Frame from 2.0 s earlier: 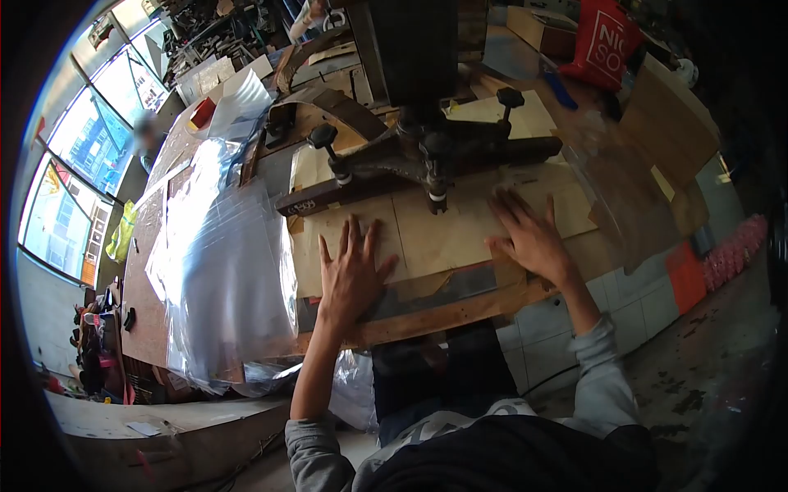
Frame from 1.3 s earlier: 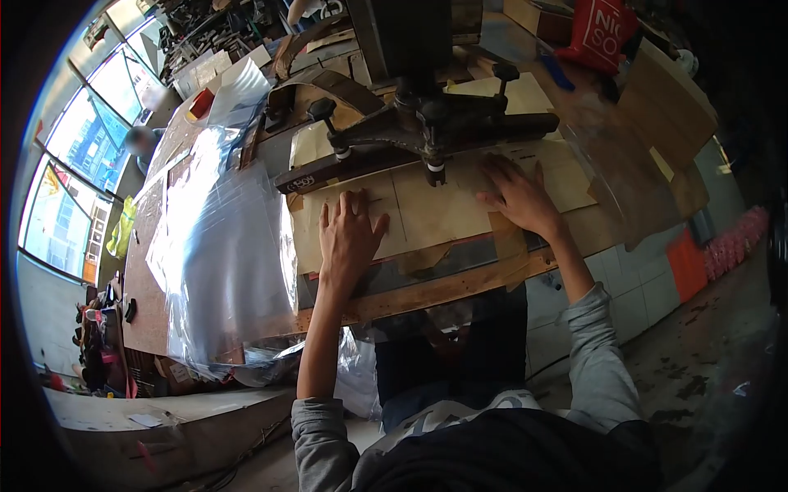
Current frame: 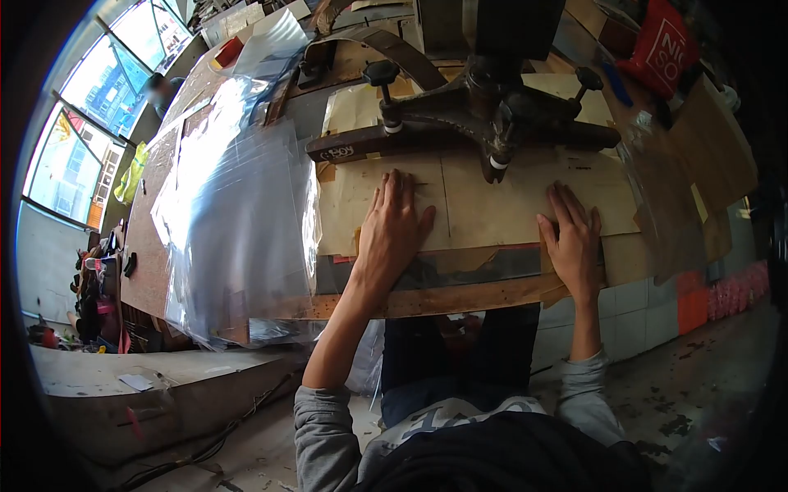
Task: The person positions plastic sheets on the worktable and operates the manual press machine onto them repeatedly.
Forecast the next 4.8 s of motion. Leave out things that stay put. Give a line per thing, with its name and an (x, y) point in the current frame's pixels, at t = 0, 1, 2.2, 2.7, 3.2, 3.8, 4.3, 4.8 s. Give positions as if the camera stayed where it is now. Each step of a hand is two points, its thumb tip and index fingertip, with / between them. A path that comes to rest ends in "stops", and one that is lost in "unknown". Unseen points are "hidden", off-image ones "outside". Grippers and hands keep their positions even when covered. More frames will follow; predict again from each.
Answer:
right hand: (540, 217)/(553, 189) (539, 211)/(551, 186) (538, 210)/(551, 184) (537, 210)/(552, 185) (536, 206)/(552, 176) stops

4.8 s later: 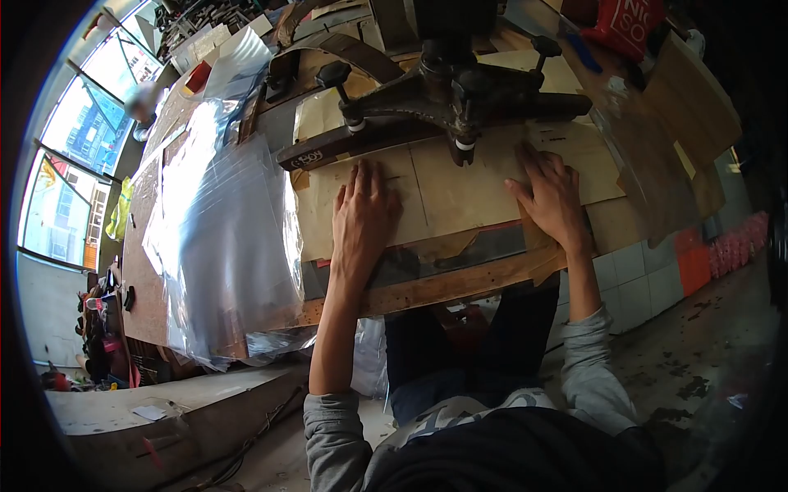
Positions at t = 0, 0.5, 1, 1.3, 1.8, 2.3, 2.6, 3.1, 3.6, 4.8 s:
clear plastic sheet: (456, 192) (457, 190) (457, 189) (457, 188) (456, 189) (472, 243) (479, 252) (469, 247) stops
left hand: (392, 195)/(375, 163) (392, 194)/(373, 164) (394, 194)/(373, 164) (394, 194)/(373, 163) (393, 193)/(374, 164) (436, 287)/(420, 250) (434, 302)/(414, 274) (441, 310)/(418, 291) (437, 311)/(420, 294) (427, 313)/(416, 302)
right hand: (510, 183)/(523, 150) (510, 182)/(522, 149) (510, 184)/(522, 151) (510, 184)/(522, 148) (510, 184)/(523, 151) (536, 219)/(539, 198) (560, 270)/(556, 231) (559, 281)/(564, 237) stops

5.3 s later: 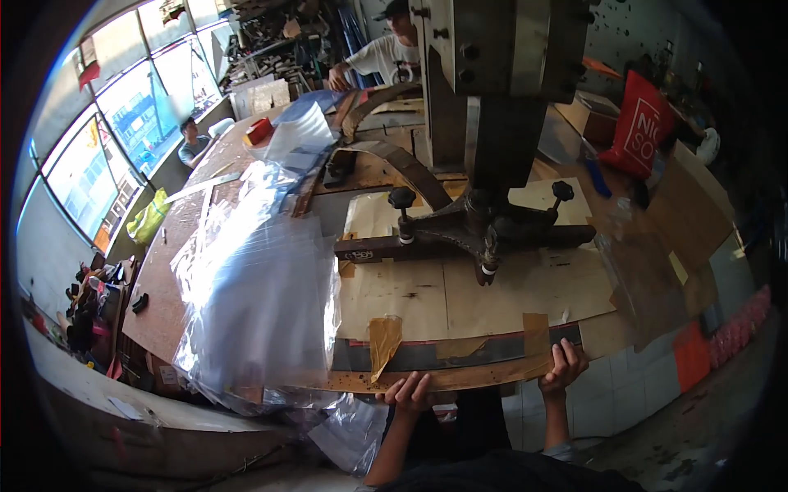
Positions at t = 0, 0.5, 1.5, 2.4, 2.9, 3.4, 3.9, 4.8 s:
clear plastic sheet: (480, 347) (476, 345) (471, 355) (472, 417) (471, 341) (461, 351) (324, 378) (266, 306)
clear plastic sheet: hidden hidden hidden hidden hidden (623, 280) (623, 280) (641, 284)
left hand: (435, 393)/(427, 377) (428, 386)/(425, 375) (417, 390)/(418, 384) (430, 468)/(425, 468) (406, 368)/(381, 344) (369, 352)/(361, 348) (207, 343)/(204, 341) (424, 404)/(429, 381)
right hand: (550, 376)/(556, 347) (548, 372)/(555, 345) (533, 373)/(532, 363) (562, 453)/(558, 433) (543, 352)/(561, 327) (559, 324)/(556, 316) (455, 345)/(453, 303) (613, 278)/(613, 271)

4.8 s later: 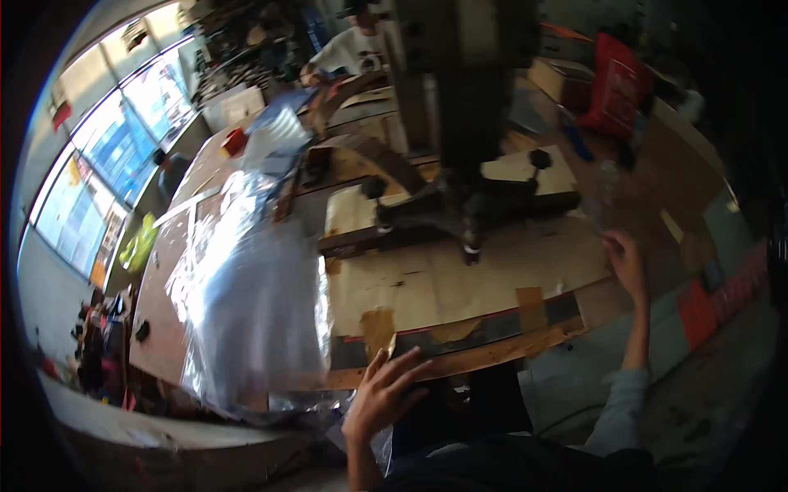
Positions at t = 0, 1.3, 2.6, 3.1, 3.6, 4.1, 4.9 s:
clear plastic sheet: (634, 246) (634, 234) (492, 388) (489, 419) (468, 385) (467, 358) (474, 354)
left hand: (425, 393)/(427, 369) (432, 354)/(433, 355) (418, 390)/(387, 367) (427, 419)/(397, 385) (405, 386)/(396, 367) (402, 369)/(391, 348) (401, 364)/(390, 344)
right hand: (605, 242)/(604, 235) (631, 196)/(628, 194) (558, 350)/(573, 326) (569, 364)/(571, 349) (562, 333)/(563, 317) (555, 321)/(556, 306) (553, 321)/(552, 307)

